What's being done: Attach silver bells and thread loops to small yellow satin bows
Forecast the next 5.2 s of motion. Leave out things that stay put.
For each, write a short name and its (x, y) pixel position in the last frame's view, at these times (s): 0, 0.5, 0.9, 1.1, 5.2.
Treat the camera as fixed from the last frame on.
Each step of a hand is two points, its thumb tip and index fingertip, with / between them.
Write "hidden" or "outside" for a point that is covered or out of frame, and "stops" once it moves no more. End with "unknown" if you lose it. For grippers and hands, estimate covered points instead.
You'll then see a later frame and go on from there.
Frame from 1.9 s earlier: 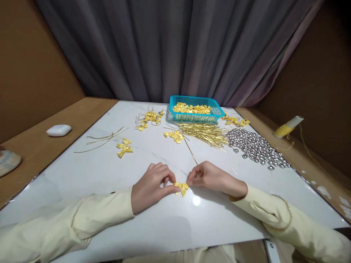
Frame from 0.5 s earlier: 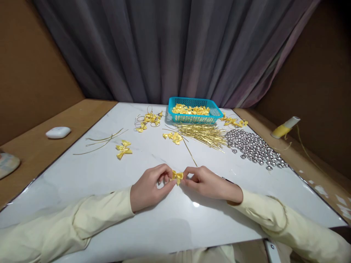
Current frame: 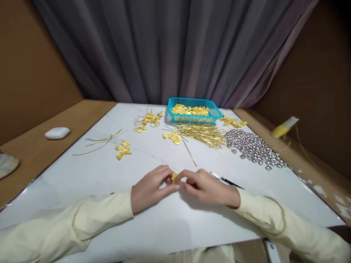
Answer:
small yellow satin bow: (174, 178) (178, 169) (178, 170) (178, 178) (177, 172)
left hand: (179, 185)/(172, 186) (178, 173)/(174, 181) (180, 176)/(178, 180) (179, 174)/(175, 187) (179, 167)/(179, 181)
right hand: (186, 186)/(176, 185) (181, 177)/(182, 168) (184, 171)/(181, 169) (182, 177)/(180, 174) (241, 157)/(230, 147)

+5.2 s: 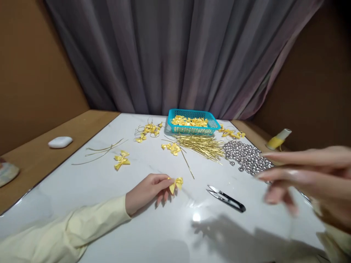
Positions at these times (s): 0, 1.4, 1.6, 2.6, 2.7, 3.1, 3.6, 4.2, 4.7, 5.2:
small yellow satin bow: (175, 184) (191, 193) (191, 194) (192, 196) (192, 196) (192, 196) (193, 198) (195, 200) (193, 201) (194, 197)
left hand: (177, 179)/(177, 194) (191, 196)/(193, 199) (190, 197)/(193, 200) (190, 200)/(192, 203) (190, 200)/(192, 203) (190, 200)/(192, 204) (194, 203)/(194, 208) (198, 198)/(199, 208) (194, 199)/(196, 205) (188, 195)/(193, 203)
right hand: (238, 171)/(228, 160) (209, 189)/(205, 194) (210, 192)/(206, 197) (211, 194)/(207, 199) (211, 194)/(206, 200) (211, 193)/(206, 199) (215, 198)/(207, 203) (212, 192)/(209, 200) (207, 192)/(206, 201) (209, 192)/(208, 200)

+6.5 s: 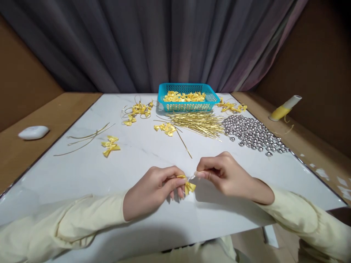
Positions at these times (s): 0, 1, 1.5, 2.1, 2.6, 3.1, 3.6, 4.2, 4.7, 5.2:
right hand: (201, 174)/(202, 183) (204, 181)/(202, 189) (205, 181)/(202, 188) (207, 180)/(202, 187) (203, 176)/(201, 184) (205, 175)/(204, 182) (208, 178)/(206, 185) stops

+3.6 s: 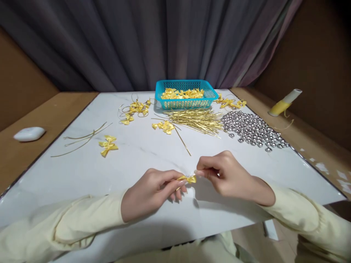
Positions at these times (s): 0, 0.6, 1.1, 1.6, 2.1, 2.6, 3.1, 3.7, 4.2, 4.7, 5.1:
small yellow satin bow: (188, 179) (188, 179) (188, 180) (189, 180) (187, 179) (189, 178) (189, 183) (185, 190) (184, 190) (182, 192) (182, 188)
small translucent white adhesive strip: (193, 173) (192, 174) (192, 174) (192, 174) (191, 175) (192, 173) (192, 175) (190, 180) stops
left hand: (183, 182)/(187, 191) (181, 183)/(188, 190) (182, 183)/(188, 191) (182, 184)/(189, 192) (187, 183)/(189, 193) (190, 179)/(192, 191) (189, 178)/(189, 191) (184, 184)/(185, 195) (183, 185)/(183, 196) (182, 186)/(182, 198) (182, 182)/(180, 193)
right hand: (207, 176)/(205, 182) (208, 177)/(204, 183) (205, 176)/(204, 183) (206, 176)/(204, 183) (206, 177)/(203, 184) (203, 172)/(203, 180) (199, 173)/(203, 181) (203, 176)/(200, 189) (209, 185)/(199, 195) (208, 186)/(198, 198) (202, 181)/(198, 192)

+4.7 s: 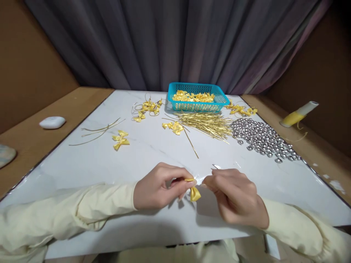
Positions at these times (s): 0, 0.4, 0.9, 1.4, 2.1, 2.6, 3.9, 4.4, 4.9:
small yellow satin bow: (193, 190) (193, 186) (191, 183) (188, 182) (188, 173) (190, 159) (185, 160) (185, 154) (183, 158)
small translucent white adhesive strip: (200, 180) (200, 179) (198, 175) (196, 179) (199, 177) (196, 168) (190, 172) (189, 164) (187, 168)
left hand: (193, 184)/(192, 196) (193, 180)/(191, 191) (193, 176)/(188, 187) (191, 174)/(182, 185) (194, 166)/(194, 174) (192, 169)/(193, 180) (183, 170)/(184, 184) (186, 163)/(183, 181) (178, 168)/(181, 182)
right hand: (219, 187)/(209, 197) (214, 181)/(209, 192) (200, 176)/(208, 182) (201, 180)/(204, 190) (208, 182)/(207, 192) (204, 179)/(201, 185) (197, 179)/(201, 189) (195, 172)/(194, 183) (193, 174)/(202, 190)

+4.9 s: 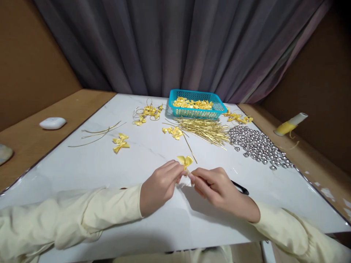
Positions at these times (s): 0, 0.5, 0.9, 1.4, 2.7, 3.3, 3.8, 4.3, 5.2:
small yellow satin bow: (185, 163) (187, 161) (190, 166) (191, 167) (190, 158) (193, 165) (189, 164) (189, 173) (187, 175)
small translucent white adhesive strip: (188, 172) (191, 170) (192, 173) (190, 172) (195, 164) hidden hidden hidden hidden
left hand: (179, 172)/(182, 186) (190, 169)/(188, 169) (188, 172)/(188, 173) (185, 172)/(194, 167) (188, 163)/(184, 161) (190, 159)/(192, 170) (187, 160)/(186, 173) (188, 167)/(181, 182) (184, 170)/(180, 186)
right hand: (193, 178)/(203, 194) (196, 174)/(201, 188) (198, 178)/(201, 190) (194, 176)/(199, 189) (201, 166)/(197, 173) (198, 163)/(197, 168) (208, 156)/(205, 159) (200, 190)/(205, 181) (211, 134)/(209, 131)

